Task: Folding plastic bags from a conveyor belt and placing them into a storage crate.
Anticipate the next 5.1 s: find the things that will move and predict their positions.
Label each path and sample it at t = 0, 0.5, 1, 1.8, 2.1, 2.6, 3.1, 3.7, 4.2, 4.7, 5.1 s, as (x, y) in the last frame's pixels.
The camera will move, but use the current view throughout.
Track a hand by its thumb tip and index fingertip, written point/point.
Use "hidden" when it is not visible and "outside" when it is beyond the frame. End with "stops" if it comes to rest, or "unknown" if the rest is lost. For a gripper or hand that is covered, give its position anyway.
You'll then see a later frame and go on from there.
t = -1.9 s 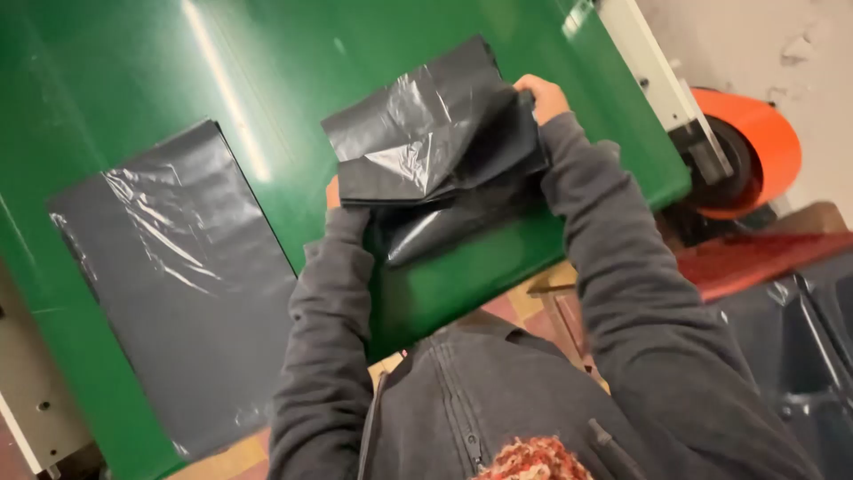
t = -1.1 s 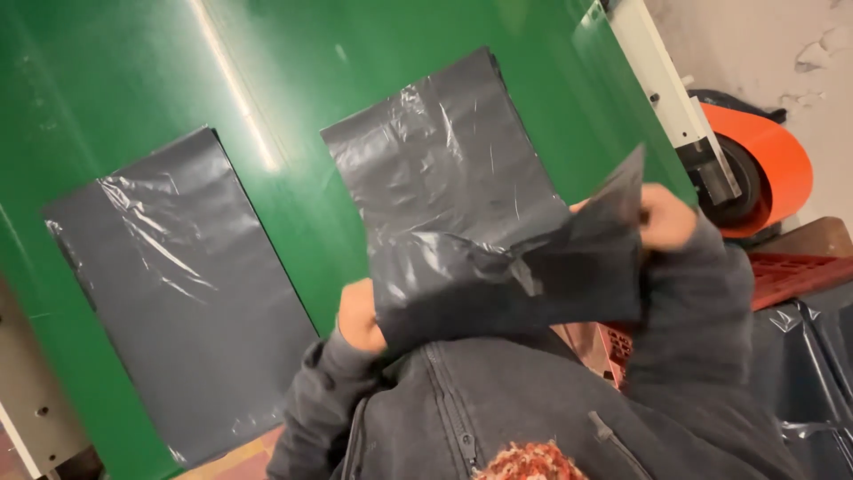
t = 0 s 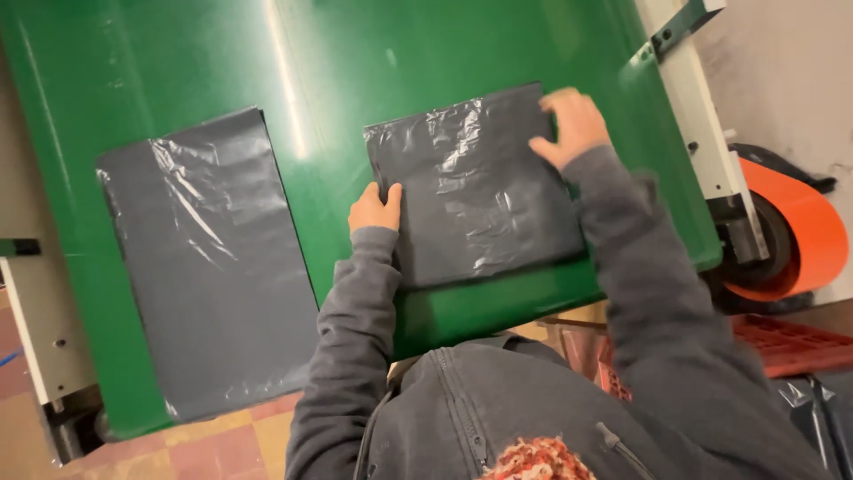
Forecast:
dark gray plastic bag: (476, 187) (476, 189) (474, 245) (504, 256) (518, 238) (515, 259) (523, 255) stops
dark gray plastic bag: (211, 264) (211, 264) (211, 264) (211, 264) (211, 264) (211, 264) (211, 264) (277, 276) (284, 236) (272, 241) (269, 275)
left hand: (399, 187)/(382, 201) (407, 175)/(442, 181) (384, 247)/(376, 236) (471, 335)/(460, 331) (469, 239)/(479, 259) (462, 287)/(438, 279) (223, 450)/(208, 431) (106, 453)/(122, 441) (162, 251)/(147, 244) (192, 254)/(198, 241) (81, 311)/(157, 285)
right hand: (532, 143)/(543, 104) (510, 124)/(510, 105) (545, 270)/(535, 251) (481, 343)/(468, 307) (534, 286)/(529, 283) (562, 284)/(562, 271) (400, 409)/(390, 381) (341, 361)/(330, 315) (273, 179)/(278, 162) (246, 189)/(241, 170) (280, 310)/(257, 309)

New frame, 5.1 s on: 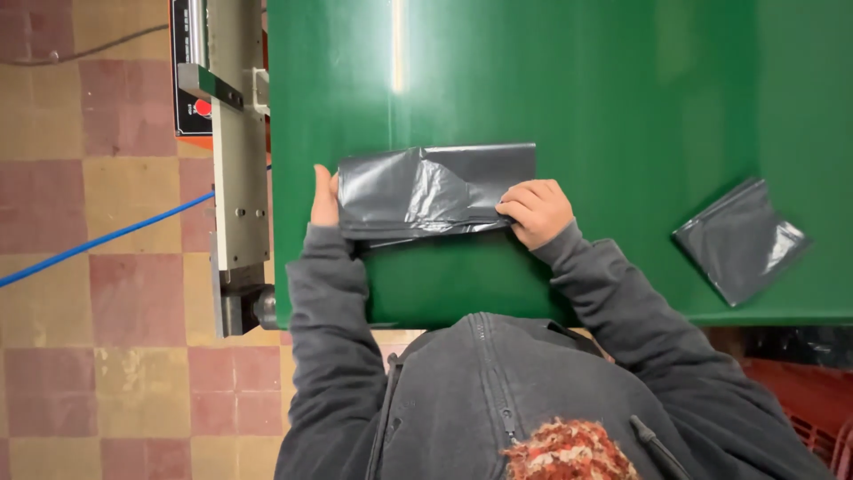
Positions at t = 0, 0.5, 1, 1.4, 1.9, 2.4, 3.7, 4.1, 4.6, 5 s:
dark gray plastic bag: (740, 241) (740, 241) (740, 241) (740, 241) (722, 283) (804, 389) hidden hidden hidden hidden
dark gray plastic bag: (437, 192) (451, 201) (482, 207) (666, 245) (683, 267) (740, 350) hidden hidden hidden hidden
dark gray plastic bag: hidden hidden hidden hidden hidden outside (660, 219) (655, 221) (648, 154) (662, 138)
left hand: (314, 166)/(370, 164) (402, 264)/(397, 262) (467, 211)/(447, 208) (666, 236)/(659, 223) (723, 261)/(711, 244) (771, 350)/(770, 339) (634, 342)/(656, 325) (640, 348)/(660, 333) (592, 97)/(581, 88) (601, 72)/(576, 57)
right hand: (515, 216)/(501, 207) (440, 276)/(422, 251) (513, 229)/(505, 223) (790, 306)/(780, 315) (731, 295)/(734, 296) outside (686, 326)/(662, 317) (751, 338)/(756, 322) (729, 120)/(760, 96) (729, 73)/(757, 35)

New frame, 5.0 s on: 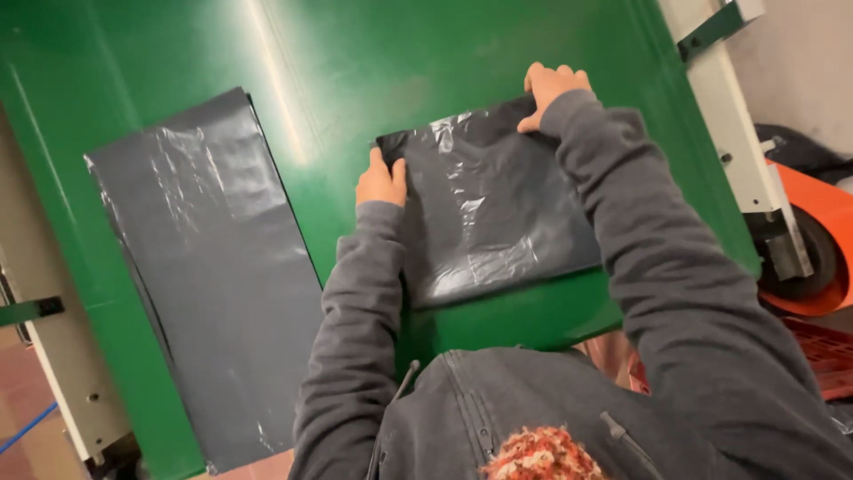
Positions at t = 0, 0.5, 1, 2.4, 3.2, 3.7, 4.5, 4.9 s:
dark gray plastic bag: (486, 203) (472, 245) (490, 267) (493, 320) stops
dark gray plastic bag: (211, 273) (211, 273) (211, 273) (211, 273) (339, 257) (344, 242) (336, 263) (331, 265)
left hand: (401, 160)/(376, 150) (356, 213)/(429, 204) (441, 332)/(423, 303) outside/(301, 454) outside (151, 260)/(139, 258) (106, 335)/(174, 310) (200, 429)/(197, 421)
right hand: (521, 129)/(531, 89) (525, 197)/(523, 197) (571, 283)/(553, 269) (425, 437)/(416, 419) (372, 439)/(364, 425) (289, 222)/(289, 214) (294, 356)/(274, 359) (261, 431)/(230, 404)

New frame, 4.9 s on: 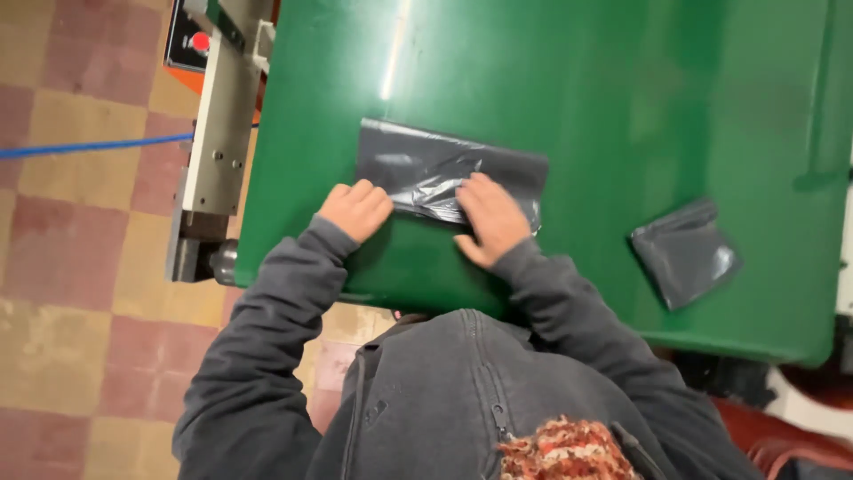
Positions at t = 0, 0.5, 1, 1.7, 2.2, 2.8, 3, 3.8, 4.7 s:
dark gray plastic bag: (685, 255) (685, 255) (685, 255) (693, 298) (726, 341) outside outside hidden hidden
dark gray plastic bag: (450, 173) (468, 214) (529, 241) (642, 268) (643, 281) outside outside hidden hidden
dark gray plastic bag: hidden hidden hidden hidden hidden hidden hidden (763, 191) (691, 243)
left hand: (379, 215)/(381, 206) (436, 176)/(439, 206) (546, 247)/(548, 238) (685, 265)/(669, 247) (723, 331)/(732, 324) outside (687, 465)/(697, 448) (641, 409)/(650, 386) (612, 379)/(623, 334)
right hand: (460, 236)/(459, 193) (491, 235)/(486, 256) (562, 268)/(590, 257) (737, 313)/(801, 313) (759, 367)/(838, 351) outside outside outside (705, 323)/(743, 334)

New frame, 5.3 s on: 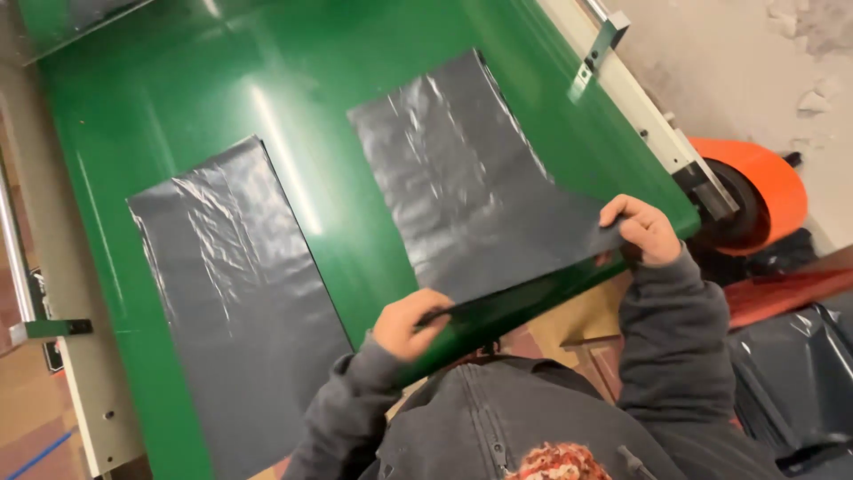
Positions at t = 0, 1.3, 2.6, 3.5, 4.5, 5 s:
dark gray plastic bag: (473, 187) (483, 190) (531, 185) (513, 196) stops
dark gray plastic bag: (240, 307) (240, 307) (240, 307) (240, 307) (280, 215) (292, 206)
left hand: (443, 312)/(443, 300) (375, 173)/(437, 164) (485, 185)/(497, 206) (404, 323)/(372, 300) (195, 203)/(189, 201) (197, 171)/(167, 163)
right hand: (621, 217)/(607, 212) (543, 165)/(536, 160) (546, 231)/(540, 224) (485, 296)/(490, 272) (324, 169)/(326, 159) (305, 139)/(306, 119)

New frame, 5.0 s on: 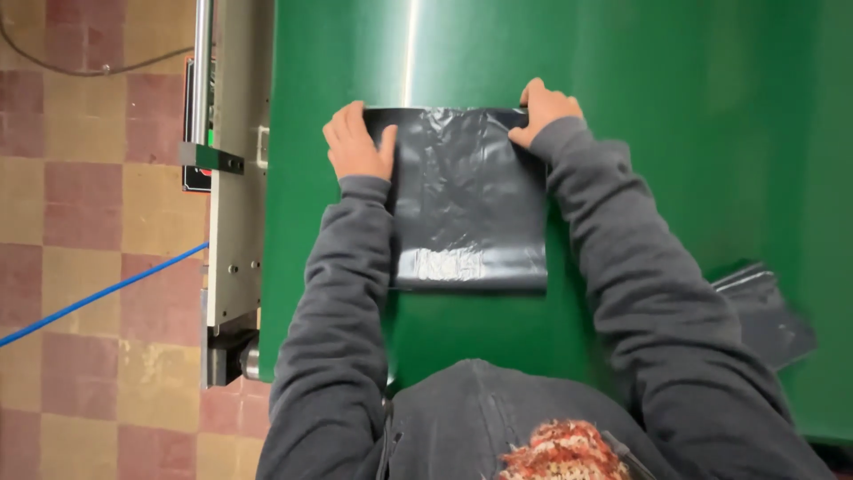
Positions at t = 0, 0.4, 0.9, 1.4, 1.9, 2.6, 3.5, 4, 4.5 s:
dark gray plastic bag: (762, 315) (762, 315) (762, 315) (762, 315) (762, 315) (744, 328) outside outside hidden
dark gray plastic bag: (464, 197) (447, 224) (434, 244) (480, 262) (520, 268) (729, 314) outside outside hidden
left hand: (391, 129)/(365, 110) (319, 181)/(384, 174) (375, 303)/(376, 288) (437, 237)/(450, 268) (513, 276)/(499, 264) (739, 304)/(714, 283) (678, 389)/(679, 376) (627, 395)/(625, 388) (680, 391)/(691, 357)
right hand: (512, 127)/(524, 102) (522, 237)/(516, 233) (496, 297)/(486, 280) (488, 323)/(480, 315) (539, 295)/(541, 291) (782, 338)/(822, 341) outside outside outside

